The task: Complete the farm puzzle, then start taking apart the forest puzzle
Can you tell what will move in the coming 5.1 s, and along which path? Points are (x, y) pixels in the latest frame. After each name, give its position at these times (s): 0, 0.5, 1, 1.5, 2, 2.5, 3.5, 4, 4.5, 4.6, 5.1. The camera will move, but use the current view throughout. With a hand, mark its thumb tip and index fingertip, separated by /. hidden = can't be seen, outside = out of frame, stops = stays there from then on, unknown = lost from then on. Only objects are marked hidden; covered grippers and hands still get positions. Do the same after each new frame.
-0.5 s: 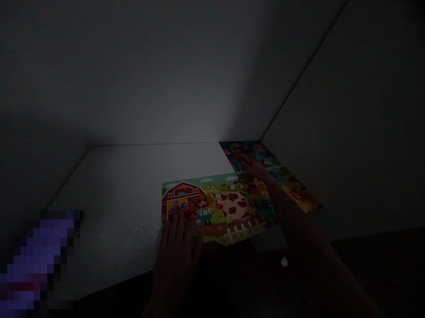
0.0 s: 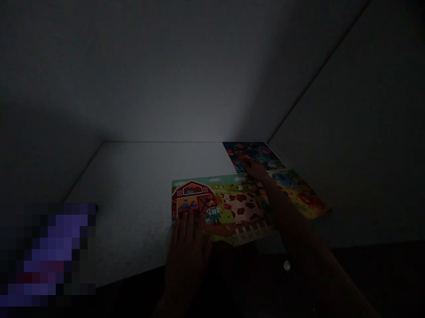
dark blue forest puzzle: (252, 156) (240, 157) (222, 158) (203, 160) (199, 159) stops
orange and green animal puzzle: (290, 193) (290, 193) (290, 193) (290, 193) (290, 193) (283, 195) (271, 175) (262, 164) (255, 156) stops
right hand: (243, 164)/(248, 159) (227, 165)/(234, 161) (204, 167)/(215, 163) (181, 169)/(195, 165) (182, 171)/(191, 164) (281, 197)/(278, 190) (267, 179)/(273, 174) unknown

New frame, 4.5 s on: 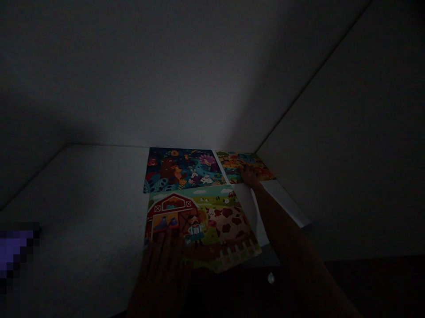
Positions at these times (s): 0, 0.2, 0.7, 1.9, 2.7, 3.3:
farm puzzle: (199, 226) (199, 226) (199, 226) (233, 221) (262, 212) (270, 208)
left hand: (184, 266)/(184, 236) (183, 268)/(186, 237) (184, 266)/(184, 236) (226, 245)/(220, 223) (262, 232)/(252, 213) (275, 228)/(261, 210)
right hand: (240, 169)/(245, 166) (240, 168)/(246, 165) (242, 166)/(244, 163) (243, 202)/(245, 189) (267, 195)/(266, 187) (275, 193)/(273, 185)

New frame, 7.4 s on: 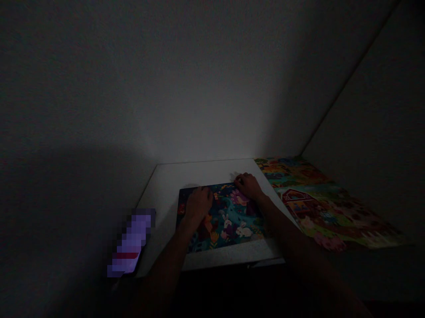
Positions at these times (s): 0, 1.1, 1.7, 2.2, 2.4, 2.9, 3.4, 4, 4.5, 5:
pink and navy puzzle piece: hidden hidden hidden hidden hidden (231, 183) (224, 178) (214, 174) stops
dark blue corner puzzle piece: hidden (239, 183) (239, 181) (239, 180) (239, 179) (237, 177) (231, 173) stops
left hand: (212, 193)/(211, 195) (230, 188)/(229, 182) (230, 189)/(229, 184) (230, 189)/(229, 184) (232, 188)/(230, 184) (231, 187)/(230, 188) (222, 179)/(224, 181) (210, 179)/(211, 173) (213, 181)/(214, 177) (230, 192)/(225, 185)
right hand: (235, 181)/(236, 181) (240, 184)/(240, 181) (241, 183)/(239, 180) (241, 181)/(240, 179) (239, 180)/(239, 177) (238, 178)/(238, 174) (231, 176)/(229, 171) (234, 192)/(232, 183) (234, 189)/(234, 182) (235, 186)/(235, 179)

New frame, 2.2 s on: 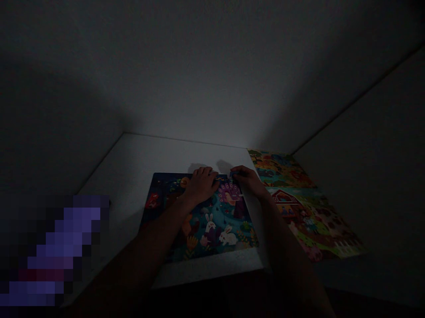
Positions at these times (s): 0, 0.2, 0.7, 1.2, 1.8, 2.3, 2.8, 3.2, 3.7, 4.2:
pink and navy puzzle piece: hidden hidden (222, 176) (213, 169) (200, 162) (202, 164) stops
dark blue corner puzzle piece: (233, 175) (233, 173) (231, 170) (222, 163) stops
left hand: (218, 182)/(218, 175) (221, 181)/(219, 175) (220, 180)/(219, 180) (211, 169)/(213, 172) (195, 165)/(197, 158) (199, 168)/(201, 164) (217, 185)/(212, 176) (219, 187)/(212, 176) (223, 189)/(213, 175) (222, 187)/(221, 183)
right hand: (233, 176)/(232, 172) (232, 174)/(232, 169) (230, 171)/(231, 165) (221, 166)/(220, 159) (222, 185)/(221, 174) (223, 183)/(223, 174) (226, 180)/(226, 172) (226, 178)/(226, 173) (226, 181)/(224, 174) (231, 174)/(232, 167)

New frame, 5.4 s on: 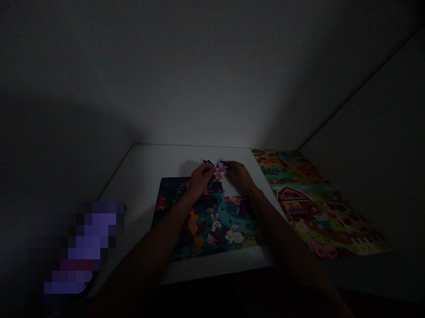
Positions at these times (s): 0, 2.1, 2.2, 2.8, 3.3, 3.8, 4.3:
pink puzzle piece: (220, 170) (196, 167) stops
purple puzzle piece: (244, 205) (243, 202) (242, 201) (240, 200) (240, 198) (236, 178) (221, 164)
left hand: (215, 169)/(214, 171) (216, 182)/(219, 179) (216, 183)/(219, 180) (217, 183)/(220, 179) (216, 182)/(220, 179) (216, 182)/(219, 179) (212, 179)/(212, 177)
right hand: (225, 171)/(224, 164) (242, 200)/(248, 201) unknown

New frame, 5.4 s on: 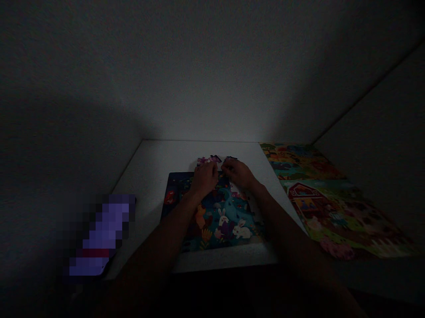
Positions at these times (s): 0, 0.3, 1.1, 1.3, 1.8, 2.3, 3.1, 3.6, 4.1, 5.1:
teal and navy puzzle piece: hidden hidden (216, 175) (216, 175) (215, 172) (208, 165) (200, 159) stops
dark teal puzzle piece: hidden hidden (225, 175) (225, 175) (224, 172) (225, 167) (232, 161) (236, 162) (239, 164) (241, 171)
left hand: (215, 170)/(217, 170) (216, 169)/(219, 169) (216, 171)/(219, 172) (216, 171)/(219, 172) (214, 166)/(215, 167) (205, 159)/(205, 159) (199, 161)/(198, 153) (187, 166)/(188, 166) (176, 175)/(176, 171) (178, 173)/(176, 172)
right hand: (223, 168)/(222, 171) (222, 176)/(218, 172) (224, 177)/(221, 171) (225, 176)/(223, 172) (224, 173)/(222, 170) (224, 168)/(223, 165) (237, 163)/(235, 156) (236, 162)/(235, 158) (240, 159)/(239, 156) (253, 227)/(256, 217)

